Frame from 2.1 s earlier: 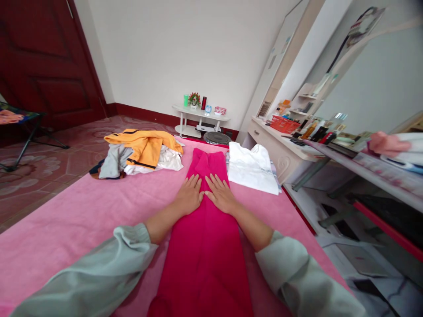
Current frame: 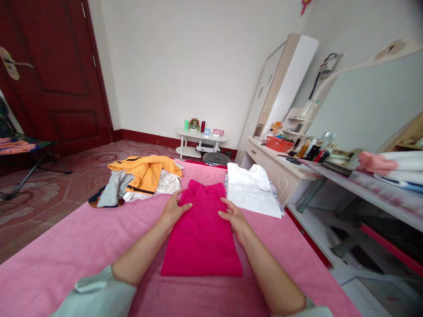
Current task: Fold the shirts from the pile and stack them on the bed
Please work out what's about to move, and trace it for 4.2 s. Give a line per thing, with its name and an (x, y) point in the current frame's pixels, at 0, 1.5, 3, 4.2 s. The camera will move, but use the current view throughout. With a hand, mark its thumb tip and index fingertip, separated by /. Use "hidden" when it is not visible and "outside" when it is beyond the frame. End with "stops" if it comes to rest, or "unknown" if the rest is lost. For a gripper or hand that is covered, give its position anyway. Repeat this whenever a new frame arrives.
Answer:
left hand: (195, 203)/(186, 191) (203, 200)/(208, 197) (194, 203)/(188, 190) (193, 218)/(186, 220)
right hand: (219, 213)/(220, 200) (213, 203)/(209, 205) (224, 205)/(217, 199) (203, 208)/(207, 197)

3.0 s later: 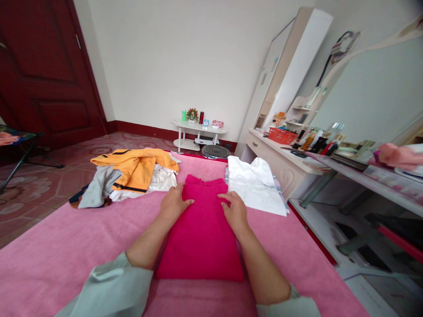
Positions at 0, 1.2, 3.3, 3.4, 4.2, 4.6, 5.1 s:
magenta polo shirt: (204, 229) (202, 218) (226, 235) (226, 236) (228, 227) (275, 172) (252, 181)
left hand: (191, 200)/(185, 186) (190, 219)/(183, 219) (204, 272)/(209, 248) (214, 285)/(224, 269) (195, 214)/(196, 215) (185, 222)/(190, 222) (186, 218)/(190, 218)
right hand: (225, 203)/(218, 196) (202, 207)/(207, 193) (239, 226)/(245, 208) (231, 228)/(241, 206) (231, 230)/(230, 226) (278, 155)/(276, 152) (264, 180)/(272, 182)

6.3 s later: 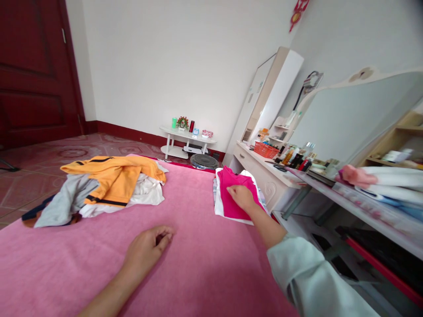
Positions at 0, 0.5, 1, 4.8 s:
right hand: (229, 188)/(229, 189) (238, 194)/(243, 190) (238, 228)/(251, 220) (291, 264)/(300, 268)

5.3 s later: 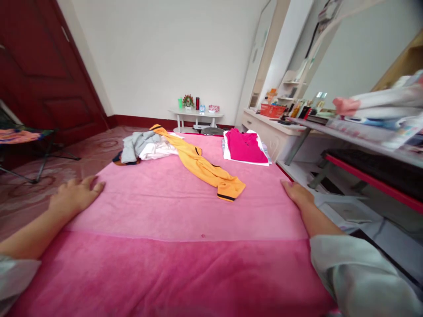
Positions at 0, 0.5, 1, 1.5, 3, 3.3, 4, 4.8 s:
orange shirt with black trim: (196, 163) (196, 163) (196, 163) (196, 163) (178, 168) (198, 160) (195, 172) (199, 178)

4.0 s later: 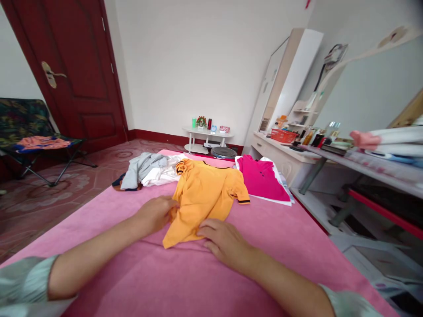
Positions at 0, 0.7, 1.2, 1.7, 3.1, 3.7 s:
orange shirt with black trim: (204, 194) (208, 203) (196, 242) (203, 244) (203, 229) (203, 227)
left hand: (171, 214)/(181, 212) (173, 216)/(169, 221) (132, 239)/(124, 239) (215, 225)/(217, 210) (192, 177)/(195, 169) (191, 176)/(187, 176)
right hand: (207, 242)/(198, 237) (250, 217)/(246, 217) (266, 314)/(258, 312) (244, 198)/(245, 203) (265, 199)/(272, 193) (253, 201)/(254, 200)

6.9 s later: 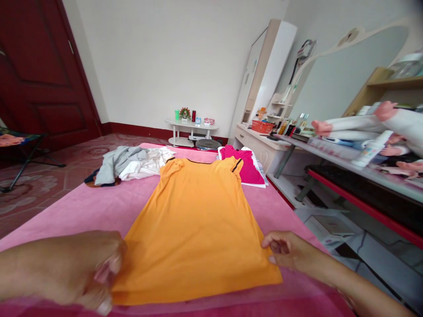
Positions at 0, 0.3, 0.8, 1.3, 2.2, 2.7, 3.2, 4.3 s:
orange shirt with black trim: (198, 227) (199, 225) (201, 207) (203, 208) (195, 208) (191, 210) hidden (188, 221)
right hand: (268, 255)/(266, 249) (248, 207)/(249, 211) (231, 173)/(234, 166) (246, 166)/(244, 164) (198, 186)/(198, 178) (200, 185)/(199, 179) (200, 185)/(199, 179) (186, 175)/(188, 172)

